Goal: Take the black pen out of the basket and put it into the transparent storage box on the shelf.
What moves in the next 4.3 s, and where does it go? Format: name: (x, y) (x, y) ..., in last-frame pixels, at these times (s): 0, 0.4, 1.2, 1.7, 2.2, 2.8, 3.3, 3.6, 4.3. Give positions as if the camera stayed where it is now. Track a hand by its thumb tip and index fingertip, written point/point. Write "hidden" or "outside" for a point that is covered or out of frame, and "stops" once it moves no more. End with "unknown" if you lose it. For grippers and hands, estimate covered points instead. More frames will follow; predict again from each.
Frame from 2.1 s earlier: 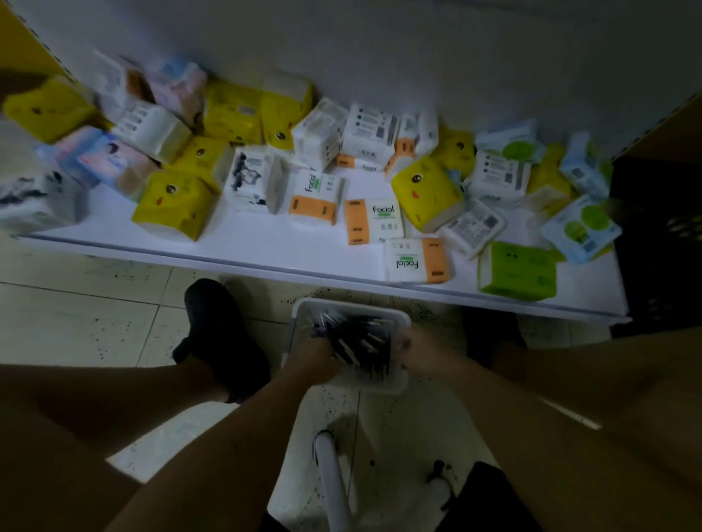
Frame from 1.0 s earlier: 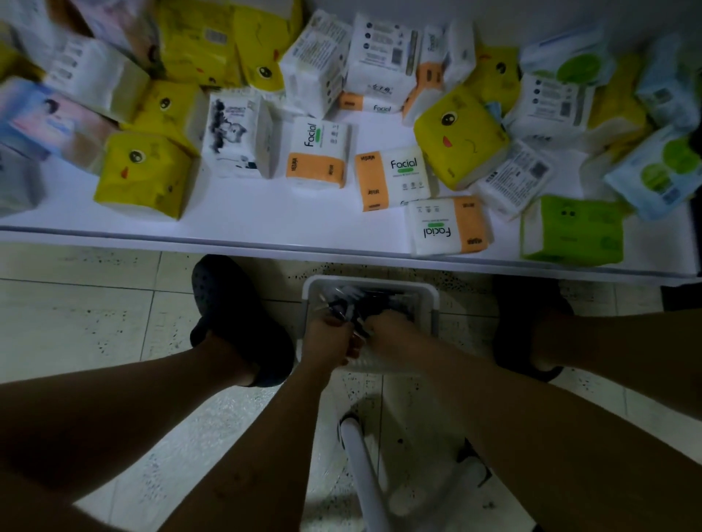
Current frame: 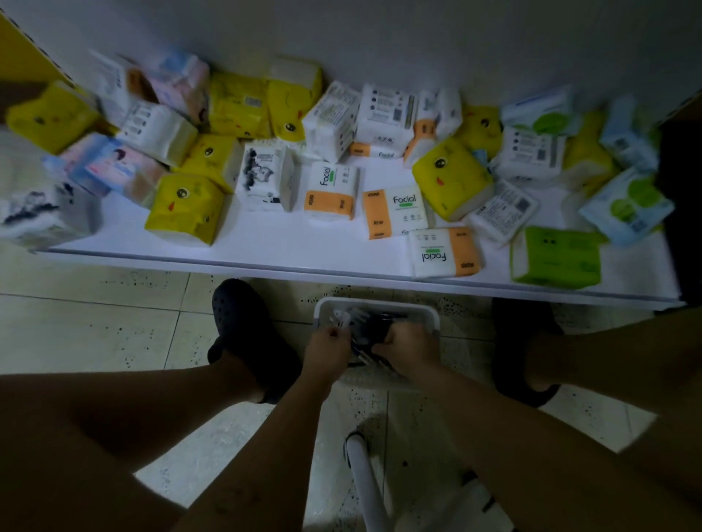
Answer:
black pen with clear cap: (342, 331) (371, 312) (462, 200) hidden hidden hidden hidden hidden hidden
black pen with clear cap: (373, 349) (417, 306) (536, 145) outside hidden hidden hidden hidden hidden
left hand: (347, 322)/(351, 341) (377, 298)/(382, 309) (525, 101)/(518, 116) unknown
right hand: (375, 346)/(385, 351) (436, 309)/(432, 328) (586, 169)/(540, 199) unknown

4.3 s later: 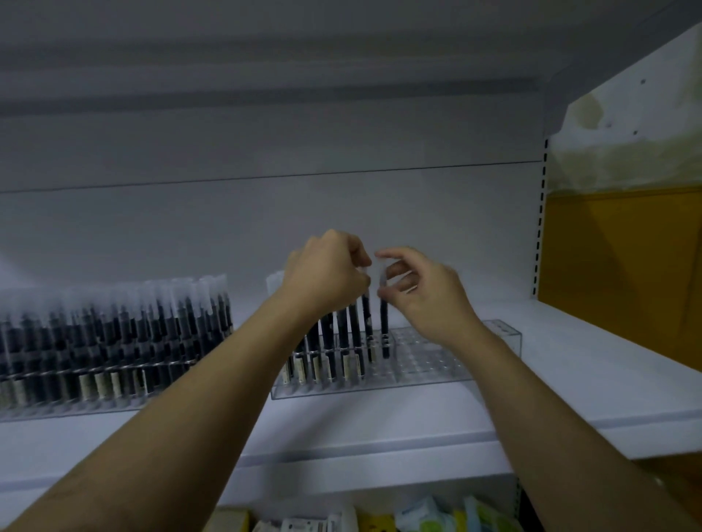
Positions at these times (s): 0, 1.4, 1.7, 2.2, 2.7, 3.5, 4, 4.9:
left hand: (366, 273)/(369, 262) outside outside outside outside outside outside outside
right hand: (380, 285)/(375, 248) outside outside outside outside outside outside outside

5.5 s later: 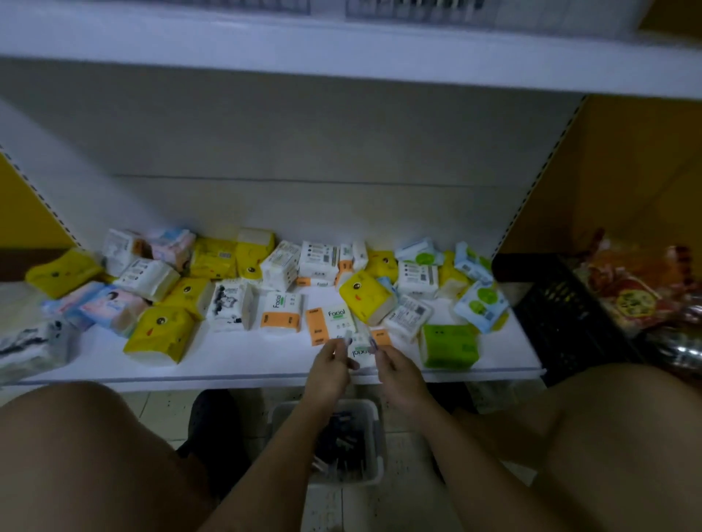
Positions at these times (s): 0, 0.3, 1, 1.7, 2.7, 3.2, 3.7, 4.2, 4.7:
black pen with clear cap: (341, 360) (363, 307) (499, 133) outside outside hidden hidden hidden hidden
black pen with clear cap: (377, 353) (399, 310) (547, 87) outside outside outside outside hidden hidden
left hand: (346, 340)/(356, 346) (372, 280)/(378, 288) (518, 57)/(539, 11) outside outside outside outside outside (355, 290)/(344, 242)
right hand: (376, 351)/(366, 354) (394, 312)/(390, 321) (541, 83)/(531, 66) outside outside outside outside (473, 7)/outside (353, 296)/(356, 241)

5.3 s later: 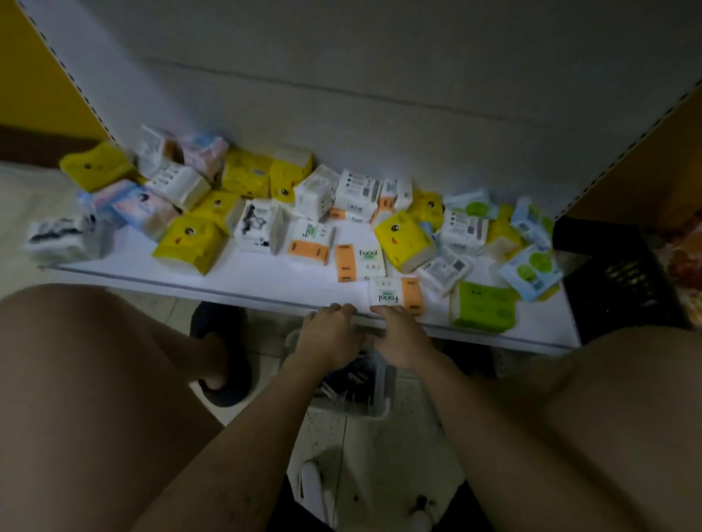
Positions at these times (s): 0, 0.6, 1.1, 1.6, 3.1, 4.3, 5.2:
black pen with clear cap: hidden hidden hidden (309, 396) (304, 389) (358, 323) (526, 145)
black pen with clear cap: hidden hidden hidden hidden hidden (381, 318) (625, 99)
left hand: (364, 334)/(355, 309) (327, 375)/(321, 371) (339, 381)/(334, 381) (342, 379)/(342, 376) (288, 375)/(292, 370) (365, 304)/(370, 316) (599, 50)/(612, 46)
right hand: (362, 336)/(367, 308) (363, 378)/(367, 371) (362, 373)/(364, 368) (357, 376)/(358, 374) (337, 412)/(333, 398) (384, 332)/(377, 332) (660, 48)/(636, 50)

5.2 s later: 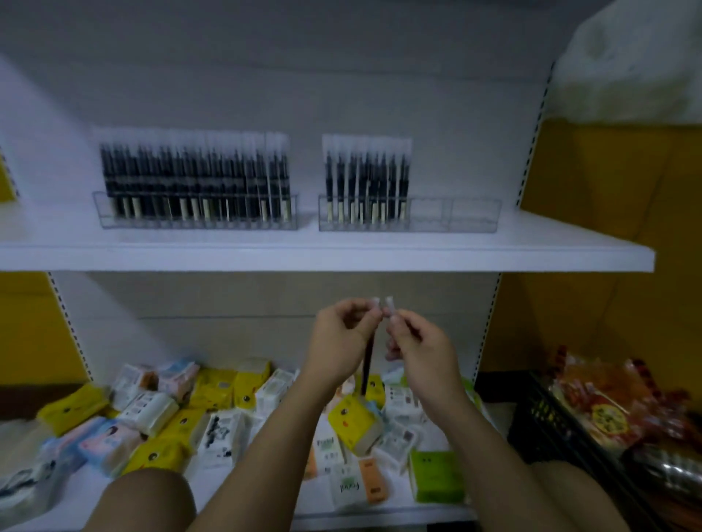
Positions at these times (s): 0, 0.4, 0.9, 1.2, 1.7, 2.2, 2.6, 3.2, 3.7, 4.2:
black pen with clear cap: (369, 349) (412, 255) (420, 135) (416, 128) (403, 139) (398, 172) (397, 175) hidden hidden hidden
black pen with clear cap: (395, 327) (437, 262) (441, 148) (426, 140) (424, 150) (408, 175) (408, 176) (408, 176) (408, 176) hidden
left hand: (378, 311)/(382, 309) (420, 199)/(419, 181) (429, 92)/(426, 76) (427, 91)/(425, 76) (413, 101)/(409, 90) (412, 137)/(406, 126) (408, 141)/(402, 127) (382, 198)/(382, 173) (343, 371)/(336, 345) (313, 505)/(307, 483)
right hand: (392, 312)/(379, 318) (437, 210)/(447, 178) (447, 115)/(461, 87) (428, 107)/(444, 85) (425, 119)/(438, 99) (410, 143)/(411, 131) (413, 168)/(410, 121) (397, 218)/(395, 184) (351, 383)/(349, 355) (338, 525)/(338, 501)

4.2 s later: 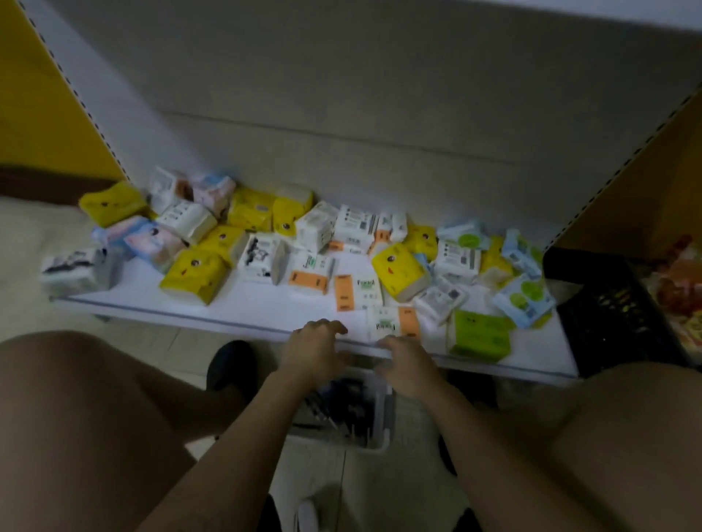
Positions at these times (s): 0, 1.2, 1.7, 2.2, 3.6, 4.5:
black pen with clear cap: hidden hidden (307, 411) (320, 411) (351, 307) (623, 45)
black pen with clear cap: hidden hidden hidden hidden (393, 336) (677, 64)
left hand: (352, 349)/(347, 326) (317, 433)/(312, 433) (307, 428)/(315, 426) (310, 423)/(315, 415) (353, 309)/(360, 303) outside
right hand: (374, 368)/(375, 347) (365, 428)/(363, 433) (356, 432)/(357, 444) (351, 441)/(353, 449) (394, 332)/(381, 332) outside

